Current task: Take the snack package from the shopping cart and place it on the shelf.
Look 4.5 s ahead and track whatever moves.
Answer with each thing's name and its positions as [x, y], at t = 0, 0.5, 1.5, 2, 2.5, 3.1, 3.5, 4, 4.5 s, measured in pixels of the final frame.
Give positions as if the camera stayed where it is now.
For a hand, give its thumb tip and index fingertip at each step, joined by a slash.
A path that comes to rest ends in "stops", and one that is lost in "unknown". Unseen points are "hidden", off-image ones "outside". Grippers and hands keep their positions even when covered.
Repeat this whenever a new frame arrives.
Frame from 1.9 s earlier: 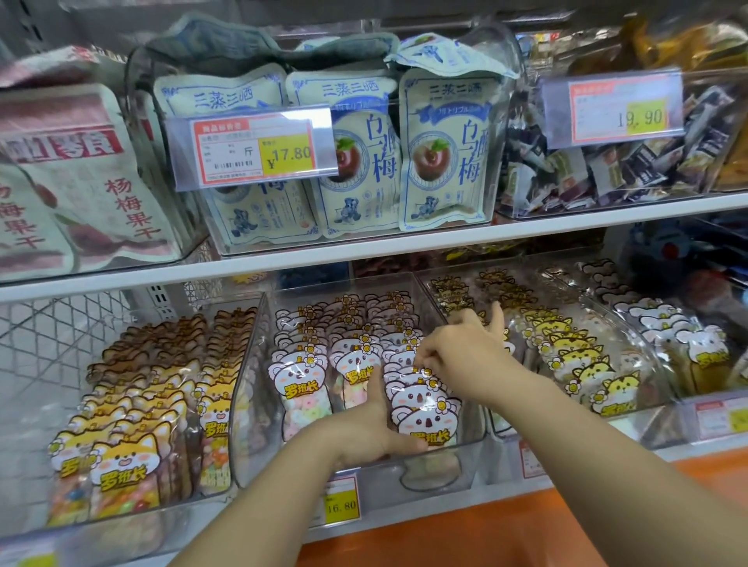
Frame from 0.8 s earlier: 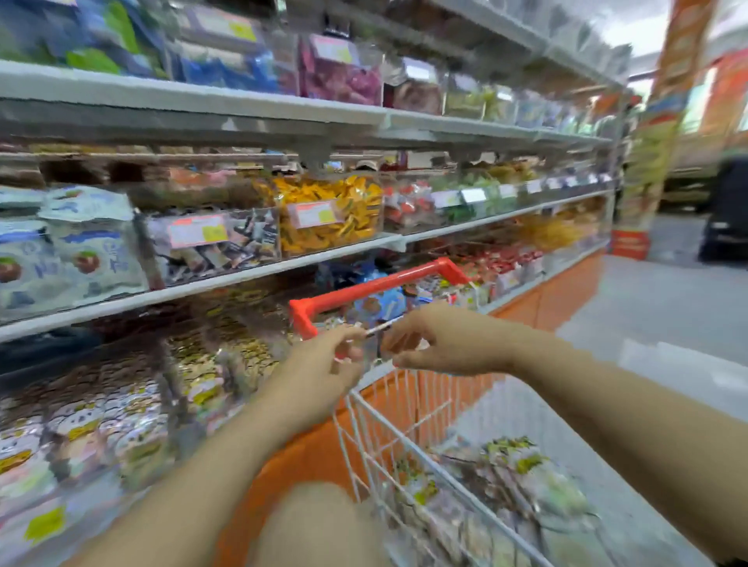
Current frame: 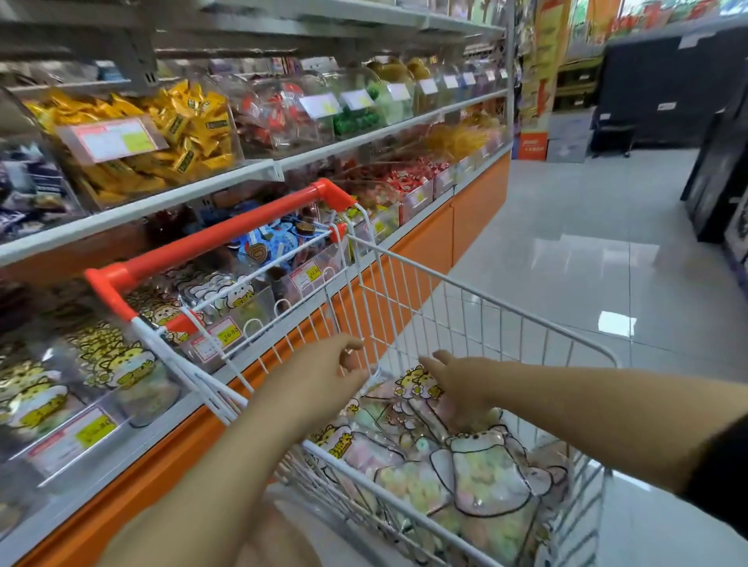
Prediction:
pair of yellow tiger marshmallow packs: [407, 397] [399, 401] [349, 333] [278, 316] [264, 307] [25, 267] outside outside [9, 397]
yellow tiger marshmallow pack: [360, 452] [360, 452] [360, 452] [343, 466] [339, 428] [56, 219] outside outside [33, 376]
left hand: [371, 366]/[368, 340] [360, 355]/[362, 335] [356, 360]/[351, 324] [283, 332]/[244, 288] [276, 324]/[227, 282] [45, 285]/outside outside outside [36, 406]/[12, 392]
right hand: [455, 425]/[422, 350] [448, 437]/[404, 370] [337, 301]/[346, 279] [353, 482]/[356, 428] [358, 440]/[359, 404] [199, 260]/[188, 208] outside [30, 389]/[44, 346] [73, 384]/[89, 339]

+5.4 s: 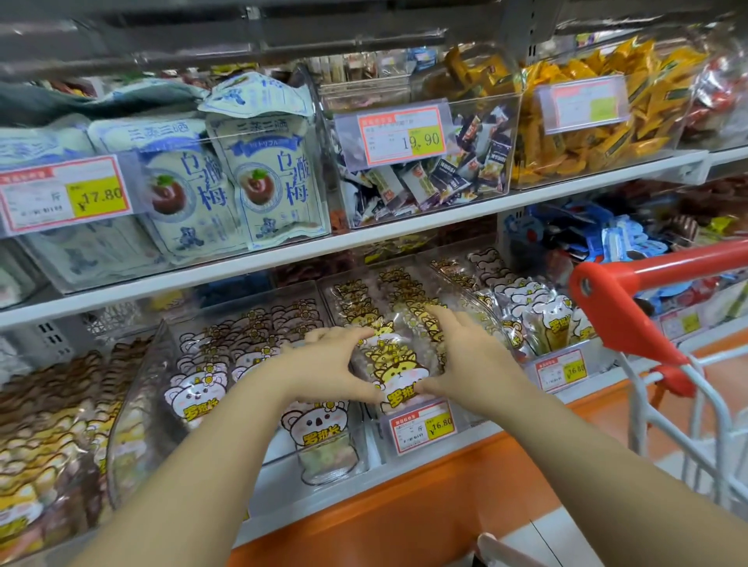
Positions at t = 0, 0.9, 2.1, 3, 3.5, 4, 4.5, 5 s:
yellow tiger marshmallow pack: [401, 380] [408, 384] [406, 390] [420, 408] stops
left hand: [381, 396]/[376, 327] [403, 408]/[376, 364] [406, 397]/[386, 315] outside unknown
right hand: [410, 388]/[423, 308] [421, 396]/[415, 356] [414, 384]/[418, 340] outside unknown

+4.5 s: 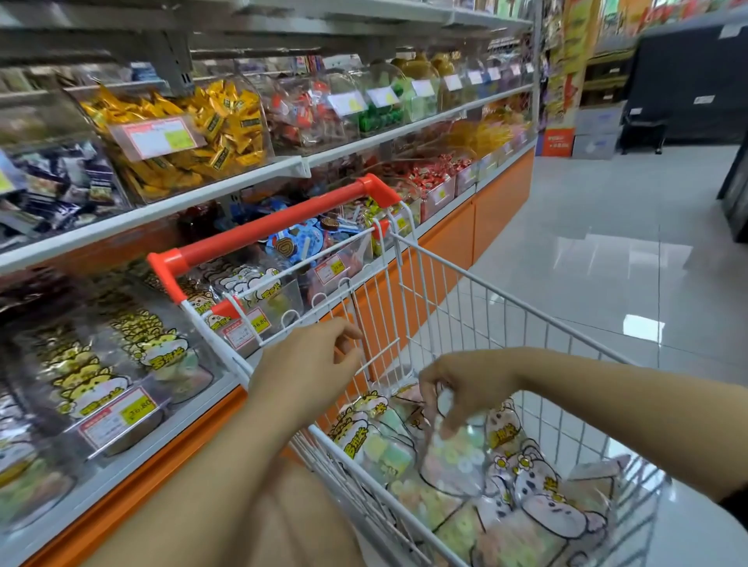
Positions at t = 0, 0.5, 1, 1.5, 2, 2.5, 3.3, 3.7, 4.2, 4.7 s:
koala ring candy pack: [456, 447] [388, 349] [367, 339] [378, 330] [367, 342] [386, 338] [335, 308] [52, 315] outside outside
koala ring candy pack: [427, 503] [427, 503] [436, 486] [399, 359] [389, 340] [401, 349] [368, 319] [86, 317] outside outside
koala ring candy pack: [532, 535] [532, 535] [532, 535] [532, 535] [532, 535] [532, 535] [459, 368] [122, 330] outside outside
left hand: [362, 344]/[366, 335] [386, 359]/[368, 364] [361, 347]/[348, 340] [372, 342]/[375, 306] [389, 322]/[389, 302] [412, 343]/[386, 324] [364, 321]/[327, 279] [176, 302]/[126, 263] outside outside
right hand: [442, 440]/[434, 415] [415, 303]/[400, 307] [435, 483]/[423, 433] [423, 348]/[430, 341] [417, 323]/[433, 318] [453, 395]/[450, 373] [457, 336]/[455, 331] [208, 271]/[264, 260] outside outside

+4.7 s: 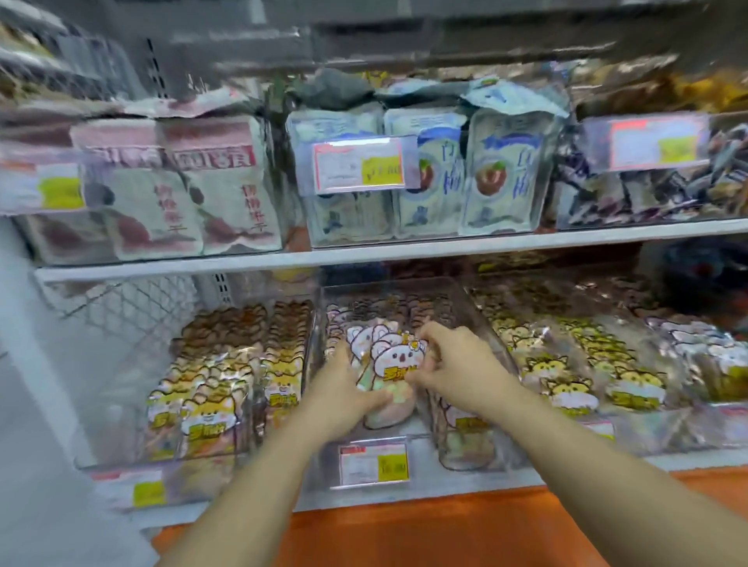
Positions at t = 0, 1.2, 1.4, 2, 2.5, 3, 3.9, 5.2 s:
koala ring candy pack: [362, 357] [389, 380] [387, 378] [392, 378] [388, 375] [376, 375] hidden hidden
koala ring candy pack: [379, 365] [394, 391] [393, 389] [404, 390] [397, 387] [384, 390] hidden hidden
koala ring candy pack: [394, 379] [399, 408] [401, 405] [417, 402] [408, 405] [392, 411] [410, 407] hidden
left hand: [388, 398]/[362, 353] [405, 442]/[371, 395] [403, 435]/[381, 396] [417, 422]/[375, 388] [417, 418]/[363, 375] [397, 428]/[367, 401] [415, 422]/[393, 411] unknown
right hand: [403, 380]/[409, 344] [417, 408]/[399, 363] [417, 399]/[401, 362] [433, 431]/[414, 342] [467, 403]/[425, 351] [468, 407]/[437, 358] [430, 412]/[408, 342] unknown

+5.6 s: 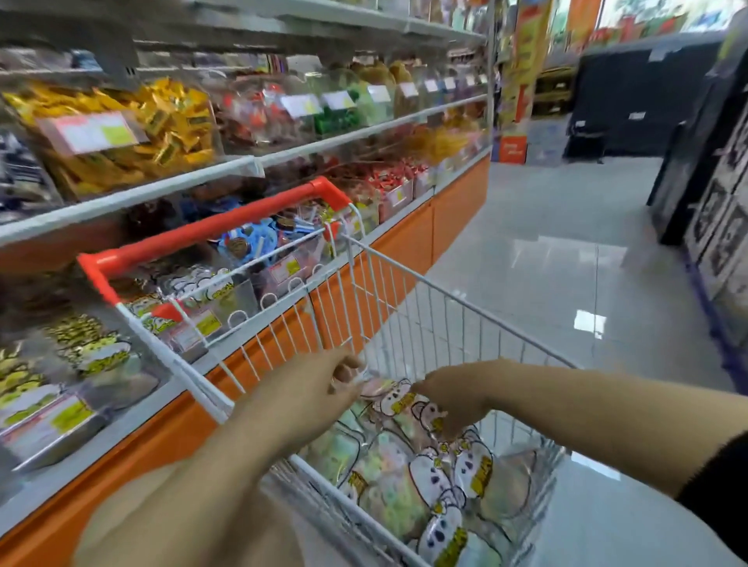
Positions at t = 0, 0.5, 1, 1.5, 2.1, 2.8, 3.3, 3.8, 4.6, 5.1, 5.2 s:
koala ring candy pack: [439, 423] [396, 371] [324, 332] [324, 336] [298, 316] [274, 308] [249, 305] [247, 292] [237, 284] [227, 285] [214, 281]
koala ring candy pack: [407, 491] [407, 491] [407, 491] [375, 427] [329, 331] [297, 313] [270, 311] [273, 301] [271, 293] [263, 290] [254, 288]
koala ring candy pack: [380, 459] [380, 459] [380, 459] [380, 459] [380, 459] [369, 476] [363, 272] [272, 339] [265, 339] [251, 340] [237, 339]
koala ring candy pack: [404, 409] [404, 409] [404, 409] [404, 409] [404, 409] [404, 409] [404, 409] [404, 409] [388, 431] [369, 413] [365, 378]
left hand: [366, 383]/[365, 360] [370, 372]/[357, 332] [323, 339]/[312, 333] [316, 345]/[314, 322] [330, 321]/[329, 312] [307, 320]/[281, 303] [266, 306]/[236, 298] [304, 302]/[268, 293] [302, 307]/[262, 287] [301, 307]/[256, 285] [293, 304]/[253, 284]
right hand: [445, 443]/[414, 388] [395, 341]/[421, 339] [410, 461]/[422, 439] [390, 403]/[395, 394] [358, 283]/[353, 283] [372, 474]/[387, 441] [402, 278]/[407, 285] [336, 331]/[341, 351] [391, 450]/[397, 371] [355, 416]/[370, 349] [351, 374]/[358, 345]

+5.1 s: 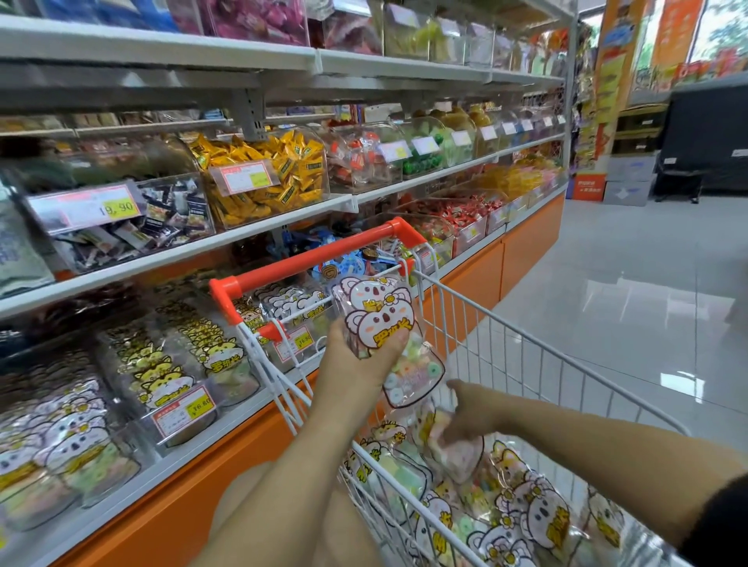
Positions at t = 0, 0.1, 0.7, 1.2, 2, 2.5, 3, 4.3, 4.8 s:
koala ring candy pack: [362, 306] [357, 303] outside outside outside outside outside hidden hidden
koala ring candy pack: [376, 313] [372, 311] [24, 374] outside outside outside outside hidden hidden
koala ring candy pack: [399, 354] [393, 352] outside outside outside outside outside hidden hidden
koala ring candy pack: [451, 442] [453, 405] [31, 376] outside outside outside outside outside outside
left hand: [414, 331]/[364, 308] [409, 328]/[364, 307] [66, 361]/[72, 351] outside outside outside outside outside outside
right hand: [436, 443]/[449, 379] [437, 400]/[441, 374] [87, 361]/[91, 351] outside outside outside outside [37, 495]/[41, 496] [35, 481]/[21, 487]

